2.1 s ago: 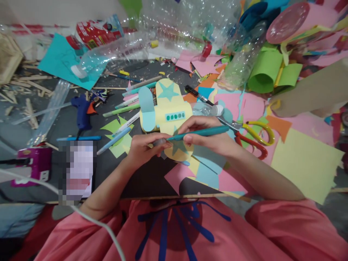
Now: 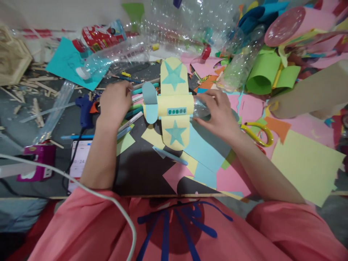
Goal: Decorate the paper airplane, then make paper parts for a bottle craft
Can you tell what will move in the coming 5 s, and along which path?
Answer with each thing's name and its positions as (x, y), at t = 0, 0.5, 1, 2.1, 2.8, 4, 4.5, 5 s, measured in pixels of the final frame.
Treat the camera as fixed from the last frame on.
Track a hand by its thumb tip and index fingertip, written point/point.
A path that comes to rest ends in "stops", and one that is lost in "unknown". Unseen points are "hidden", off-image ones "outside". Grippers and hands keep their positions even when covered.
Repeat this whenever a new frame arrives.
yellow paper and bottle airplane: (175, 107) (175, 109) (175, 110) (176, 113) (174, 118) (173, 116) (174, 109) (177, 98)
turquoise marker: (138, 91) (144, 91) hidden (226, 115) (225, 117) (218, 126) (206, 114) (206, 102)
left hand: (128, 97)/(132, 92) (137, 104)/(131, 98) unknown
right hand: (193, 116)/(193, 97) (191, 118)/(192, 97) (195, 117)/(190, 94) (205, 111)/(199, 113) (204, 112)/(199, 114) (197, 117)/(189, 114) (193, 121)/(188, 106) (193, 110)/(191, 91)

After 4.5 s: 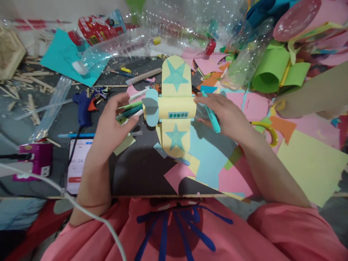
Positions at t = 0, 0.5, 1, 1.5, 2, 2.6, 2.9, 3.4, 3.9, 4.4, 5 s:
yellow paper and bottle airplane: (176, 107) (179, 96) (179, 97) (179, 97) (179, 97) (186, 109) (186, 111) (187, 110) stops
turquoise marker: (211, 112) (211, 99) (200, 127) (201, 125) (206, 122) (246, 115) (202, 108) (194, 111) (194, 112) (199, 110) (189, 114)
clear marker cap: hidden hidden (163, 131) (143, 119) hidden hidden hidden hidden hidden hidden hidden
left hand: (140, 116)/(133, 99) (147, 129)/(146, 129) (171, 134)/(167, 129) (147, 120)/(146, 120) (155, 103)/(149, 83) (166, 110)/(163, 106) (163, 111)/(165, 109) (171, 125)/(166, 106) stops
right hand: (196, 120)/(191, 104) (196, 108)/(194, 88) (194, 128)/(189, 127) (195, 123)/(191, 124) (199, 118)/(197, 120) (228, 109)/(221, 112) (173, 110)/(181, 113) (173, 114)/(177, 117) (174, 113)/(179, 119) (178, 111)/(182, 119) (171, 117)/(173, 120)

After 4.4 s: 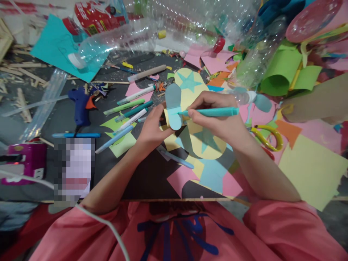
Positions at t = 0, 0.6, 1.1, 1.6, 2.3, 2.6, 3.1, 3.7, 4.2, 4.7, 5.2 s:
yellow paper and bottle airplane: (194, 109) (194, 109) (195, 109) (195, 109) (189, 100) (188, 99) (189, 98) (189, 99) (189, 99) (190, 99) (199, 111)
turquoise marker: (209, 112) (199, 117) (211, 111) (209, 112) (208, 120) (204, 121) (202, 124) (200, 127) (199, 129) (201, 129) (211, 121)
left hand: (175, 127)/(171, 105) (174, 126)/(172, 106) (174, 127)/(171, 105) (174, 126)/(171, 104) (171, 124)/(166, 103) (174, 124)/(166, 103) (177, 123)/(166, 103) (177, 122)/(165, 102) (173, 123)/(166, 103) (174, 122)/(165, 103) (173, 130)/(176, 112)
right hand: (186, 112)/(190, 121) (178, 119)/(179, 122) (189, 111)/(195, 118) (187, 113)/(192, 118) (186, 116)/(189, 121) (182, 117)/(186, 123) (182, 121)/(186, 128) (182, 123)/(185, 129) (181, 123)/(182, 130) (181, 124)/(184, 131) (184, 117)/(193, 125)

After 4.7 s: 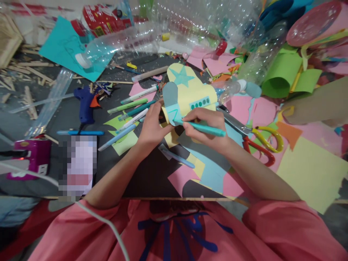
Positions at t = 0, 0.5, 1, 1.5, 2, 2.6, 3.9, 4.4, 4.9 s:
yellow paper and bottle airplane: (192, 99) (201, 111) (200, 112) (200, 112) (200, 111) (199, 110) stops
turquoise marker: (202, 128) (213, 120) (208, 123) (209, 123) (208, 124) (207, 127) (207, 119) (206, 119) (210, 120)
left hand: (175, 122)/(168, 103) (175, 129)/(178, 111) (175, 129)/(178, 111) (175, 129)/(178, 111) (176, 129)/(179, 111) (177, 128)/(178, 109) stops
right hand: (183, 123)/(186, 130) (187, 116)/(195, 124) (183, 121)/(192, 127) (184, 120)/(191, 127) (183, 123)/(192, 130) (184, 125)/(192, 132) (186, 117)/(188, 121) (185, 117)/(188, 121) (185, 119)/(193, 124)

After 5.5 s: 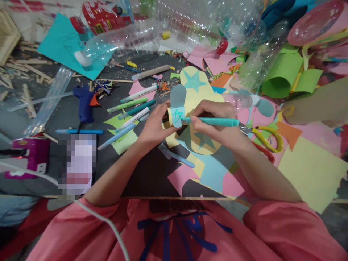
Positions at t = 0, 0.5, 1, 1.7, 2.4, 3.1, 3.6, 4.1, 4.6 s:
yellow paper and bottle airplane: (197, 109) (196, 107) (194, 102) (193, 101) (193, 101) (193, 101) (193, 101) (197, 102) (197, 102)
turquoise marker: (212, 121) (216, 119) (200, 119) (199, 120) (208, 121) (204, 121) (206, 121) (211, 116) (208, 120)
right hand: (185, 119)/(197, 127) (191, 116)/(198, 124) (180, 117)/(181, 120) (180, 119)/(181, 122) (184, 118)/(189, 124) (185, 119)/(190, 125) (188, 120)/(195, 127) (188, 116)/(194, 120) (191, 124)/(190, 122)

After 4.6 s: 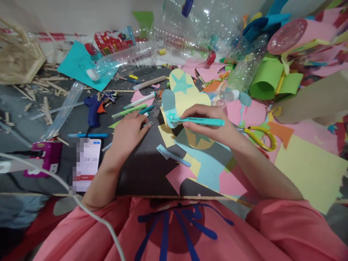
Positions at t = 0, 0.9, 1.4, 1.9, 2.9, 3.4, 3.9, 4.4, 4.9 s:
yellow paper and bottle airplane: (188, 105) (188, 105) (188, 105) (188, 105) (188, 106) (194, 111) (195, 116) (190, 116) (190, 122)
turquoise marker: (200, 121) (189, 130) (148, 142) (152, 134) stops
light green marker: (129, 111) (129, 111) (129, 111) (134, 110) (126, 97) (156, 106) (191, 139) (206, 110) (204, 108)
left hand: (151, 125)/(148, 126) (173, 132)/(166, 131) (142, 116)/(135, 124) (132, 111)/(132, 111) (125, 98)/(127, 104) (157, 119)/(161, 119) (180, 146)/(179, 149) (159, 124)/(163, 108) (168, 131)/(166, 112)
right hand: (182, 124)/(183, 123) (176, 128)/(179, 133) (161, 157)/(157, 150) (165, 150)/(169, 157) (200, 116)/(198, 96) (213, 109)/(208, 92) (174, 144)/(158, 131) (194, 126)/(192, 111) (198, 128)/(190, 111)

